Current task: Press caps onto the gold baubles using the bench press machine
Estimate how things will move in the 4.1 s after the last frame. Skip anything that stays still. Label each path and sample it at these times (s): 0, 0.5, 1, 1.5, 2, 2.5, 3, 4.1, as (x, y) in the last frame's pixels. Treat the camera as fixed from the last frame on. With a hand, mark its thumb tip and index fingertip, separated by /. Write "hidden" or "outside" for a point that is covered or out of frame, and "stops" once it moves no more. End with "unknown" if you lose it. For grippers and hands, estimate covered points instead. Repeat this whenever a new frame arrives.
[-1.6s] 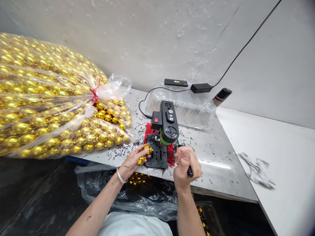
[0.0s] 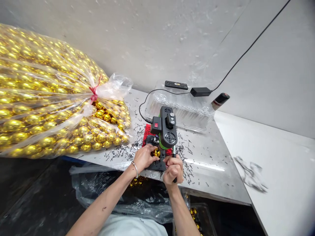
black press lever handle: (175, 177) (190, 174) (184, 176) (184, 177) (182, 178) (178, 178) (174, 177) (185, 177)
gold bauble: hidden hidden (122, 200) (138, 160) (154, 152) (156, 153) (157, 154) hidden
left hand: (158, 158)/(157, 149) (158, 157)/(157, 148) (132, 183)/(131, 188) (140, 161)/(140, 156) (156, 154)/(154, 147) (159, 156)/(157, 148) (159, 157)/(157, 149) (131, 192)/(136, 183)
right hand: (174, 169)/(167, 172) (182, 157)/(175, 166) (179, 159)/(172, 168) (179, 160)/(173, 171) (178, 162)/(171, 172) (174, 166)/(169, 174) (174, 170)/(166, 172) (180, 159)/(173, 169)

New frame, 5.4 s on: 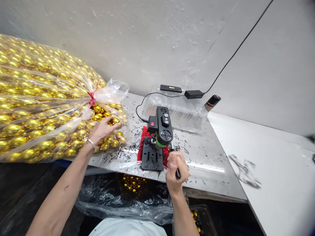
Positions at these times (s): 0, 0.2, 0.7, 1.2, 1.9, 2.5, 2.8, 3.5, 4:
black press lever handle: (178, 173) (177, 173) (178, 171) (178, 173) (178, 173) (171, 175) (167, 173) (181, 172) (179, 173)
gold bauble: hidden (106, 130) (144, 152) (153, 153) (153, 153) (154, 154) (153, 153) (134, 188) hidden
gold bauble: hidden (99, 141) (138, 161) hidden hidden hidden hidden (122, 199) (129, 182)
left hand: (121, 123)/(116, 119) (107, 129)/(111, 127) (146, 153)/(144, 151) (153, 155)/(152, 148) (155, 156)/(154, 149) (155, 156)/(153, 149) (154, 156)/(154, 149) (136, 186)/(132, 193) (133, 179)/(134, 172)
right hand: (172, 158)/(169, 169) (173, 158)/(168, 169) (173, 158)/(168, 169) (174, 158)/(168, 169) (172, 159)/(168, 169) (169, 167)/(163, 170) (167, 167)/(161, 170) (175, 156)/(170, 167) (173, 157)/(169, 169)

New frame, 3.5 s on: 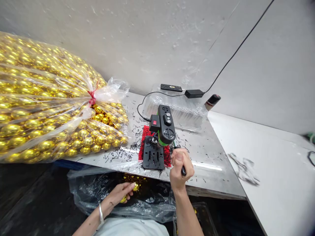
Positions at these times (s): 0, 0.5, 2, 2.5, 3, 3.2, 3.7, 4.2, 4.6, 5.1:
black press lever handle: (183, 170) (181, 172) (181, 173) (173, 174) (172, 173) (186, 169) (181, 173) stops
gold bauble: (124, 199) (130, 181) (154, 152) (154, 153) (155, 153) (153, 152) hidden hidden hidden hidden
left hand: (138, 185)/(134, 193) (134, 178)/(135, 171) (156, 156)/(155, 148) (156, 157)/(156, 149) (157, 156)/(156, 148) (155, 158)/(154, 149) (132, 179)/(138, 173) (125, 123)/(126, 120) (118, 116)/(120, 116) (122, 120)/(121, 116)
right hand: (177, 155)/(172, 167) (175, 156)/(172, 168) (175, 157)/(171, 167) (171, 165)/(165, 170) (171, 164)/(165, 170) (179, 154)/(172, 163) (175, 157)/(171, 169) stops

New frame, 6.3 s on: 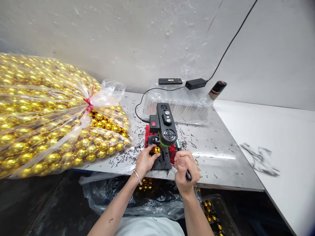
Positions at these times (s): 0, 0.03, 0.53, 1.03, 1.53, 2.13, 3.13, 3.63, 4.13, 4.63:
black press lever handle: (188, 174) (188, 174) (180, 176) (174, 173) (187, 174) (187, 174) (195, 168) (183, 176) (178, 174) (190, 174)
gold bauble: (157, 150) (157, 150) (160, 152) (160, 153) (152, 185) hidden hidden hidden hidden hidden
gold bauble: hidden hidden hidden hidden hidden (143, 167) (157, 152) (160, 153) (160, 152) (151, 189)
left hand: (158, 154)/(157, 146) (158, 154)/(157, 146) (161, 156)/(161, 148) (162, 156)/(161, 149) (155, 185)/(153, 183) (144, 166)/(146, 163) (159, 155)/(158, 148) (162, 156)/(160, 148) (162, 156)/(160, 148) (154, 198)/(157, 180)
right hand: (181, 159)/(176, 170) (181, 159)/(176, 170) (176, 165)/(172, 172) (173, 167)/(168, 170) (182, 157)/(177, 169) (180, 158)/(176, 169) (185, 150)/(179, 161) (179, 164)/(173, 171) (176, 167)/(170, 171) (182, 156)/(179, 170)

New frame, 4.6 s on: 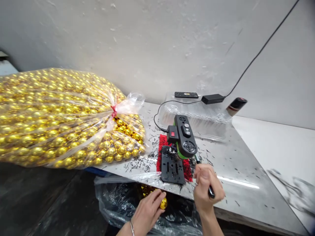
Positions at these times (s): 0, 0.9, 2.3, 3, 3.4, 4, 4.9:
black press lever handle: (211, 191) (207, 192) (207, 192) (211, 191) (197, 192) (206, 193) (208, 192)
gold bauble: hidden hidden (164, 162) (173, 164) (173, 165) (173, 164) hidden
left hand: (165, 214)/(170, 194) (140, 144)/(141, 143) (169, 164)/(167, 155) (176, 166)/(174, 162) (176, 168)/(173, 162) (176, 167)/(174, 160) (163, 167)/(165, 163)
right hand: (201, 171)/(198, 185) (199, 173)/(193, 183) (199, 174)/(194, 185) (201, 171)/(197, 183) (195, 182)/(187, 186) (201, 176)/(194, 184) (200, 173)/(194, 185)

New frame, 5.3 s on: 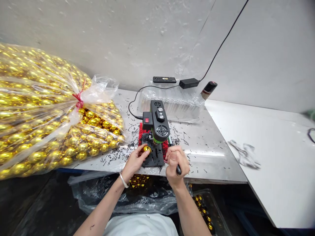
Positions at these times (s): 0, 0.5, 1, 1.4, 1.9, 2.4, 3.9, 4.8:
black press lever handle: (178, 169) (177, 170) (171, 170) (182, 167) (179, 169) (177, 169) (181, 167) (171, 170)
gold bauble: (147, 150) (153, 150) (154, 150) (153, 150) hidden hidden hidden hidden
left hand: (149, 151)/(148, 145) (155, 152)/(153, 146) (155, 152)/(154, 146) (154, 153)/(152, 146) (127, 166)/(131, 160) (125, 130)/(126, 129) (152, 152)/(151, 144) (154, 153)/(152, 145)
right hand: (172, 154)/(167, 164) (171, 156)/(167, 166) (169, 163)/(163, 166) (174, 152)/(169, 161) (172, 153)/(168, 165) (171, 155)/(167, 165) (173, 151)/(168, 161) (167, 163)/(162, 166)

